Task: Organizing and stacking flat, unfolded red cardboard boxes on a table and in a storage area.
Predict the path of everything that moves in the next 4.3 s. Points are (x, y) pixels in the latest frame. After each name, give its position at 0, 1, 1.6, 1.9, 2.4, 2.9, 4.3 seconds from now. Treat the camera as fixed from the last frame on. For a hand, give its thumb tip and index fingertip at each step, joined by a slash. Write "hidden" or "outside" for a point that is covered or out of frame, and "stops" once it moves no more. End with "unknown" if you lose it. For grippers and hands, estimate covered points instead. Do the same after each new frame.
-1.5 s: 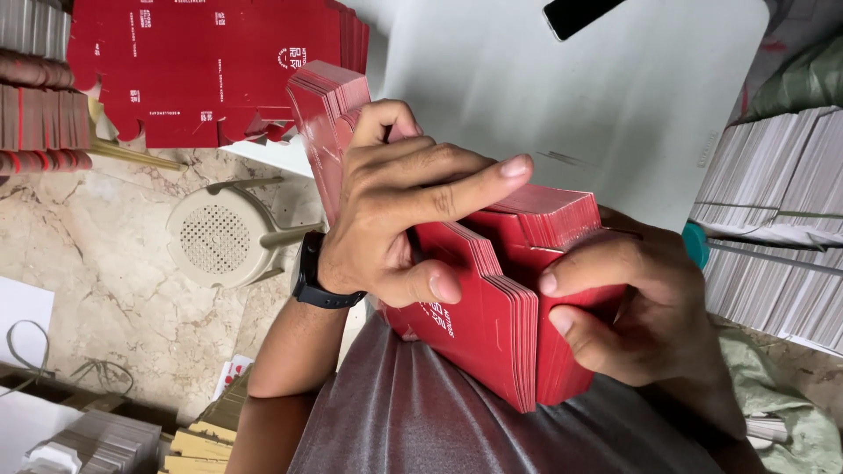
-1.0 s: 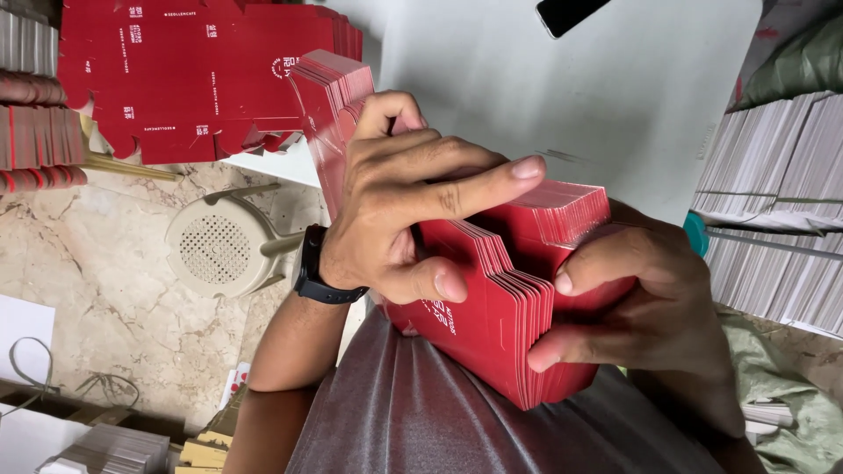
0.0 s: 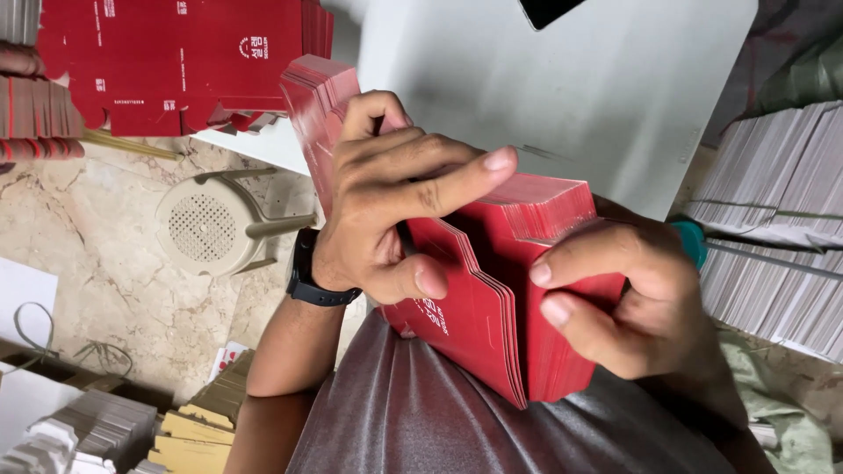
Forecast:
stack of flat red cardboard boxes: (448, 244) (530, 267) (528, 249) (506, 235) (529, 191) (426, 151) (202, 51)
left hand: (432, 289)/(509, 159) (541, 325)/(598, 188) (551, 289)/(594, 165) (580, 258)/(567, 123) (377, 132)/(362, 117) (338, 144)/(297, 131) (112, 23)/(111, 50)
right hand: (542, 317)/(548, 272) (612, 372)/(635, 287) (603, 354)/(628, 273) (579, 370)/(609, 221) (643, 258)/(647, 185) (552, 155)/(543, 133) (274, 17)/(302, 34)

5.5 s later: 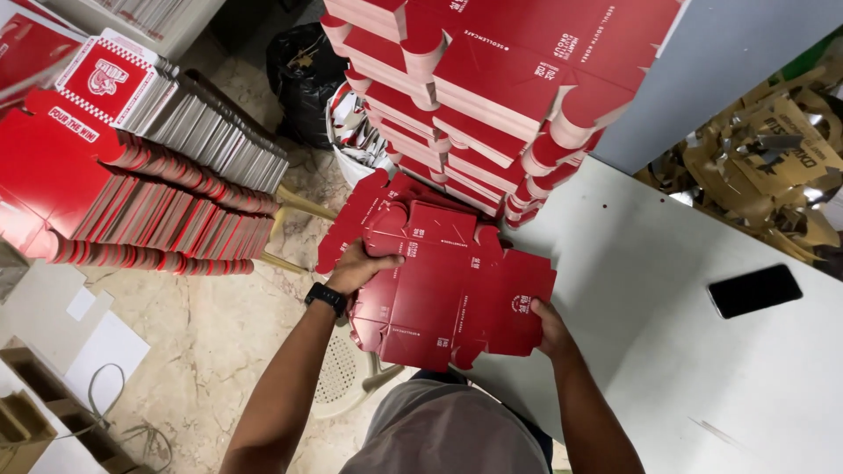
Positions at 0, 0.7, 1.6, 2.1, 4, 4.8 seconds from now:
stack of flat red cardboard boxes: (448, 287) (675, 407) (731, 469) outside (804, 396) (413, 264)
left hand: (407, 256)/(377, 234) (593, 391)/(574, 344) (651, 435)/(658, 374) (676, 451)/(673, 380) outside/(664, 433) (407, 316)/(413, 329)
right hand: (530, 298)/(513, 286) outside outside outside outside (428, 226)/(446, 199)

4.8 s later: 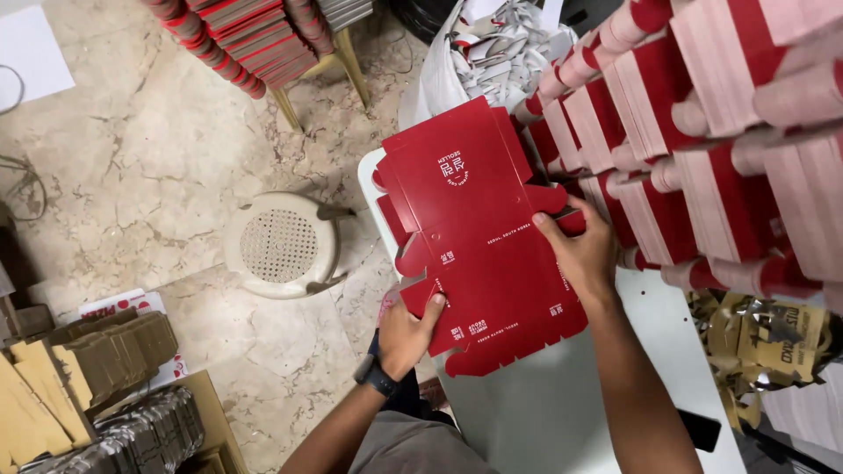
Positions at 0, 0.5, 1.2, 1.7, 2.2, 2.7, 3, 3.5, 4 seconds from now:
stack of flat red cardboard boxes: (481, 240) (481, 230) (479, 227) (475, 224) (478, 234) (479, 235) (470, 231) (468, 219) (468, 219)
left hand: (449, 290)/(434, 297) (367, 215)/(368, 224) (391, 184)/(384, 165) (387, 135)/(386, 132) (442, 141)/(422, 147) (447, 136)/(419, 135) (450, 119)/(423, 115) (331, 204)/(303, 186) (238, 421)/(205, 415)
right hand: (530, 218)/(560, 202) (524, 207)/(555, 196) (528, 209)/(558, 196) (558, 278)/(609, 275) (539, 286)/(532, 289) (542, 293)/(530, 294) (554, 324)/(536, 326) (566, 471)/(563, 467) (674, 398)/(667, 445)

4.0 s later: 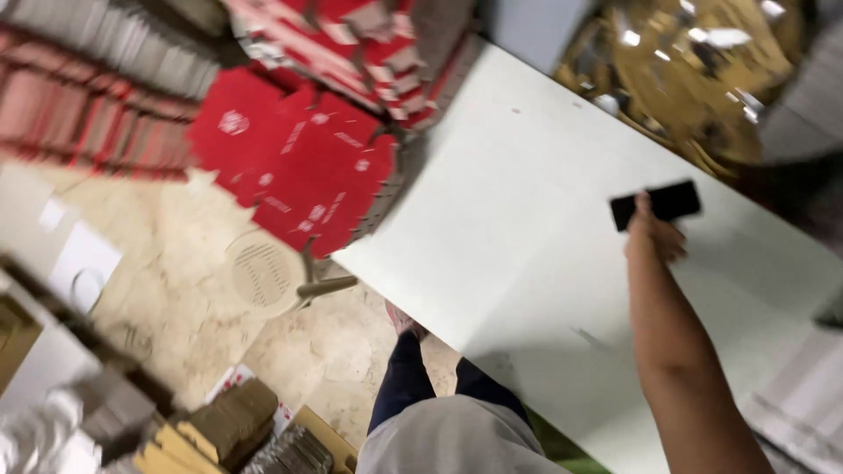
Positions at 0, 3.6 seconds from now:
black smartphone: (655, 205) (726, 269)
left hand: (254, 413)/(230, 419) (332, 322)/(329, 328)
right hand: (644, 192)/(674, 243) outside

